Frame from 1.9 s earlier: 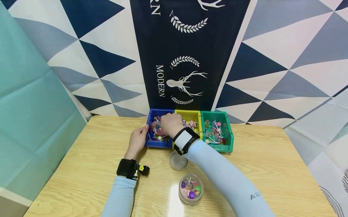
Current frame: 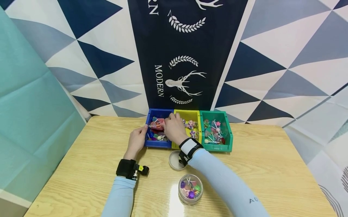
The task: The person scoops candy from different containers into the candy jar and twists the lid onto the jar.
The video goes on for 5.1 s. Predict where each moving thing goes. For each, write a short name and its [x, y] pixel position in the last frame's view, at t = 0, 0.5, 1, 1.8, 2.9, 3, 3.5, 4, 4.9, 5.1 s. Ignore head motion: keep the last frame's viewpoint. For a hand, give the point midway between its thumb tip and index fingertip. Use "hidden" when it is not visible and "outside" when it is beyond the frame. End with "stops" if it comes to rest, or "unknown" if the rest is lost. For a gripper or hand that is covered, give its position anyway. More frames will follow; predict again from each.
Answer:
pink plastic scoop: [159, 124] [162, 122] [163, 121] [173, 114] [211, 167] [212, 171] [206, 183] [205, 183] [203, 182] [201, 181]
scoopful of lollipops and striped candies: hidden [158, 122] [159, 122] [168, 113] [205, 170] [207, 174] [200, 187] [199, 188] [198, 187] [193, 189]
right hand: [170, 124] [172, 122] [172, 122] [186, 119] [225, 166] [226, 169] [220, 181] [218, 182] [216, 182] [214, 183]

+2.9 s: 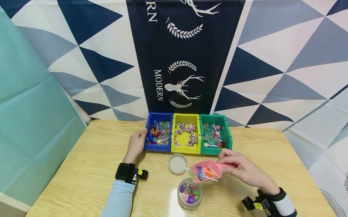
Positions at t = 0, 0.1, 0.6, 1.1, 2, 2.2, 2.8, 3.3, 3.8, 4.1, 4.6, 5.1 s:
pink plastic scoop: [209, 171] [211, 175] [205, 186] [204, 186] [202, 185] [200, 185] [202, 183] [198, 190] [201, 183] [205, 178] [197, 146] [165, 130]
scoopful of lollipops and striped candies: [203, 173] [205, 178] [199, 190] [198, 191] [196, 190] [191, 192] [189, 194] hidden hidden hidden hidden hidden
right hand: [224, 169] [225, 172] [218, 185] [217, 186] [214, 185] [212, 186] [214, 183] [212, 187] [214, 181] [219, 172] [212, 145] [171, 131]

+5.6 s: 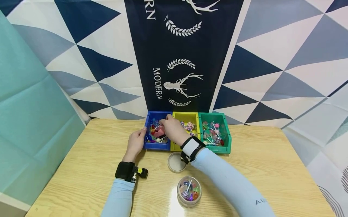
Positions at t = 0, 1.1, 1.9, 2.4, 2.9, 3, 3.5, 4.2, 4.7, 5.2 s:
pink plastic scoop: [159, 131] [159, 128] [156, 130] [156, 128] [157, 127] [157, 127] [161, 123] [182, 122] [206, 143] [208, 178]
scoopful of red and green candies: hidden hidden hidden [154, 127] [154, 126] [154, 126] [156, 123] [183, 122] [208, 143] [210, 176]
right hand: [167, 125] [168, 128] [167, 128] [167, 128] [167, 125] [166, 125] [173, 122] [199, 123] [224, 143] [225, 171]

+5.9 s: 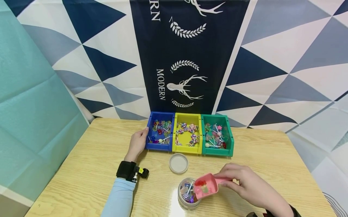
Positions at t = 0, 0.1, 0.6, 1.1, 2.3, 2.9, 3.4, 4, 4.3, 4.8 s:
pink plastic scoop: [207, 186] [207, 186] [208, 185] [212, 170] [220, 143] stops
scoopful of red and green candies: [202, 187] [198, 188] [192, 190] hidden hidden hidden hidden hidden hidden hidden
left hand: [154, 128] [154, 128] [154, 129] [154, 128] [153, 128] [153, 128] [154, 128] [154, 127] [153, 126] [163, 127]
right hand: [221, 181] [220, 181] [222, 183] [231, 167] [228, 154] [226, 159] [226, 161] [231, 156] [227, 159] [201, 185]

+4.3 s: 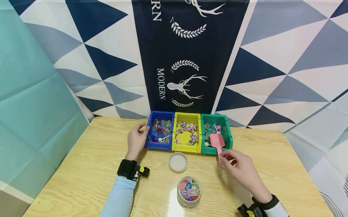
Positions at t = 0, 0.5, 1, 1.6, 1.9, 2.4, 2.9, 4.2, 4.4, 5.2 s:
clear candy jar: [189, 191] [189, 191] [189, 191] [189, 190] [189, 190] [190, 188] [193, 184] stops
round beige jar lid: [178, 162] [178, 162] [178, 162] [180, 163] [180, 163] [181, 163] [180, 166] [189, 168] [194, 177] [196, 182]
left hand: [153, 125] [163, 126] [188, 151] [192, 165] [187, 167] [187, 166] [186, 170] [189, 175] [193, 185] [195, 194]
right hand: [226, 158] [200, 183] [192, 190] [191, 191] [192, 190] [193, 188] [196, 184] [196, 180] stops

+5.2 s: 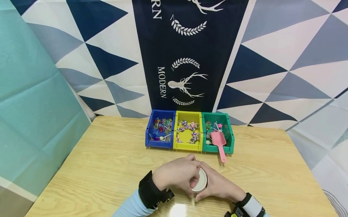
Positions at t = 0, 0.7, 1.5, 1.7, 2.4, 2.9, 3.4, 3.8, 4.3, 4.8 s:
left hand: [196, 192] [195, 178] [198, 181] stops
right hand: [198, 179] [206, 176] [200, 188] [198, 187] [195, 182] [196, 189] [195, 188] [194, 186] [192, 183] [195, 188]

